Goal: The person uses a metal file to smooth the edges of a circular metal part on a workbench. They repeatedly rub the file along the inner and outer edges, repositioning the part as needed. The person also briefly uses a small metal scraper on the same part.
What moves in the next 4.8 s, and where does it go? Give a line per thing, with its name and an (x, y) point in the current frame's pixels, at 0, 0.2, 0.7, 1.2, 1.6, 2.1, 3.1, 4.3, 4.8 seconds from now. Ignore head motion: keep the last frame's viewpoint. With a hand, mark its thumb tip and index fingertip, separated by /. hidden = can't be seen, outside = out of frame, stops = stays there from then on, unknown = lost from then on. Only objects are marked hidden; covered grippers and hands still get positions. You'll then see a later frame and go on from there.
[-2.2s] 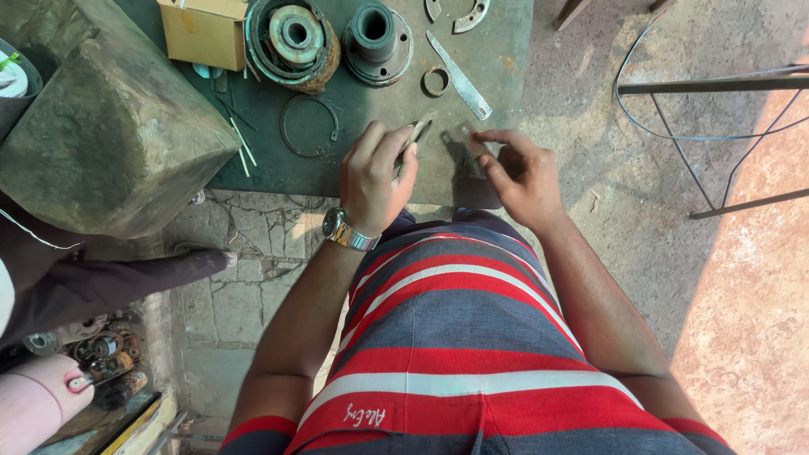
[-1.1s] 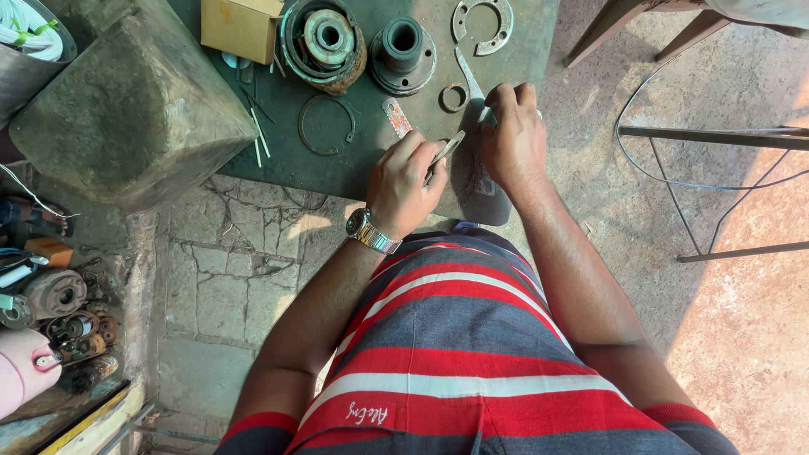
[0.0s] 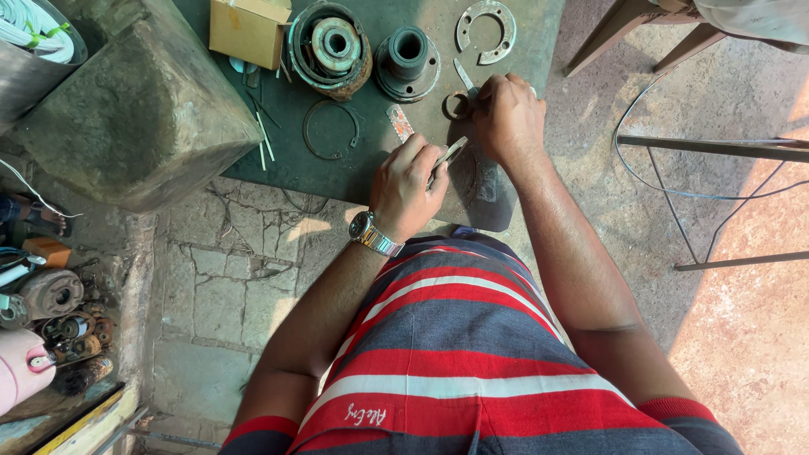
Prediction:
circular metal ring plate: (444, 161) (442, 160) (441, 162) (451, 154) (454, 152) (455, 152) (456, 149) (454, 159) (452, 159)
tapered metal file: (473, 92) (470, 99) (529, 137) (485, 171) (482, 169) (483, 169) (493, 159) (479, 160) (479, 169)
left hand: (444, 165)/(441, 154) (442, 163)/(439, 152) (451, 164)/(449, 152) (471, 156)/(464, 146) (472, 153)/(467, 144) (473, 155)/(467, 143) (476, 149)/(467, 139) (448, 166)/(447, 156) (445, 169)/(450, 153)
right hand: (474, 112)/(483, 94) (474, 106)/(481, 95) (530, 151)/(515, 128) (493, 192)/(484, 168) (481, 185)/(474, 159) (477, 177)/(474, 161) (490, 168)/(487, 148) (481, 180)/(481, 156) (476, 184)/(473, 163)

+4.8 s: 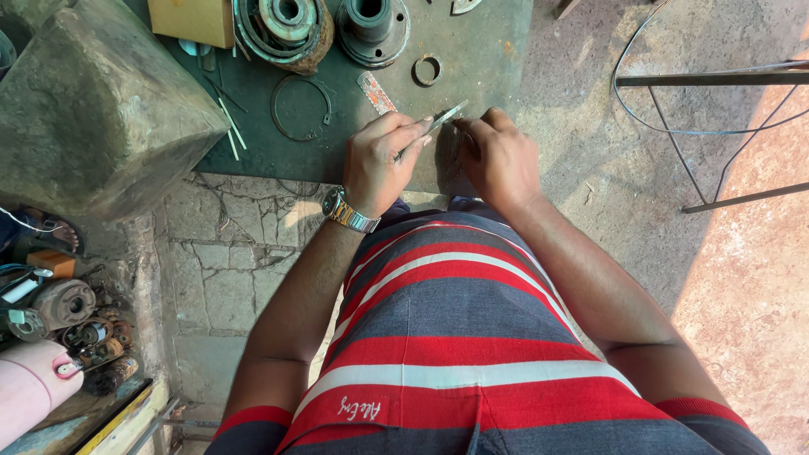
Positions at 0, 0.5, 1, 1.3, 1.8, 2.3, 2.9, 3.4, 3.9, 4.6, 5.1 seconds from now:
tapered metal file: (463, 134) (461, 136) (459, 138) (458, 138) (457, 141) (452, 152) (456, 152) (461, 129) (457, 155) (496, 144) (471, 122)
left hand: (426, 137)/(430, 120) (431, 144)/(433, 128) (428, 146)/(428, 131) (428, 141)/(425, 123) (417, 138)/(419, 122) (417, 142)/(424, 124) (417, 145)/(425, 126) (418, 140)/(432, 104) (423, 143)/(435, 120) (425, 142)/(423, 127) (438, 125)/(433, 117)
right hand: (463, 149)/(458, 127) (459, 153)/(455, 130) (463, 162)/(455, 131) (460, 158)/(458, 128) (466, 164)/(448, 129) (450, 164)/(440, 138) (456, 167)/(445, 138) (468, 154)/(460, 120) (450, 169)/(446, 142) (495, 163)/(495, 137) (472, 129)/(467, 107)

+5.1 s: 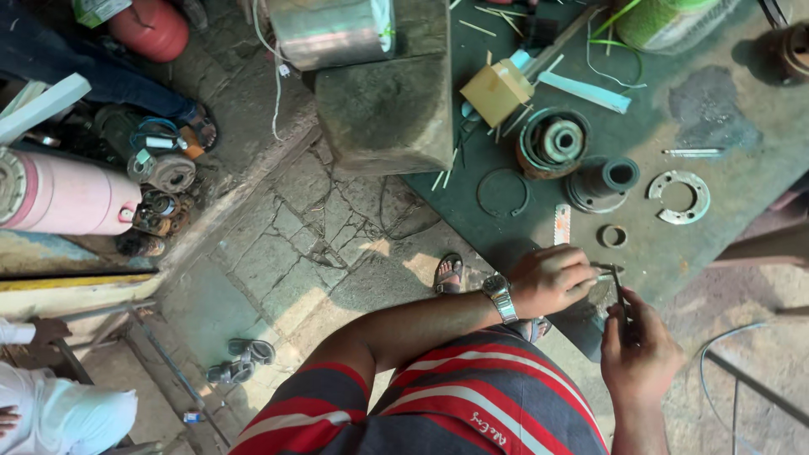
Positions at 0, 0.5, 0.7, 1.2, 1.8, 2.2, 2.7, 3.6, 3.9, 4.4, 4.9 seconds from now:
circular metal ring plate: (592, 270) (593, 268) (589, 271) (583, 280) (575, 281) (566, 282) (560, 282) (586, 279) (585, 277) (584, 278) (573, 275)
tapered metal file: (621, 301) (617, 303) (606, 303) (601, 322) (605, 313) (597, 319) (588, 319) (627, 312) (614, 313) (606, 311) (604, 308)
left hand: (594, 284)/(595, 276) (594, 280)/(590, 273) (592, 278)/(587, 273) (581, 286)/(583, 279) (566, 283)/(572, 275) (548, 285)/(555, 279) (541, 284)/(548, 281) (584, 286)/(588, 281) (583, 288)/(584, 283) (580, 286)/(584, 278) (574, 285)/(570, 276)
right hand: (618, 307)/(625, 289) (613, 307)/(622, 290) (606, 311)/(615, 289) (589, 324)/(602, 299) (595, 325)/(610, 305) (582, 328)/(597, 306) (577, 328)/(590, 307) (617, 321)/(628, 300) (604, 313)/(609, 310) (597, 313)/(604, 312) (591, 314)/(602, 305)

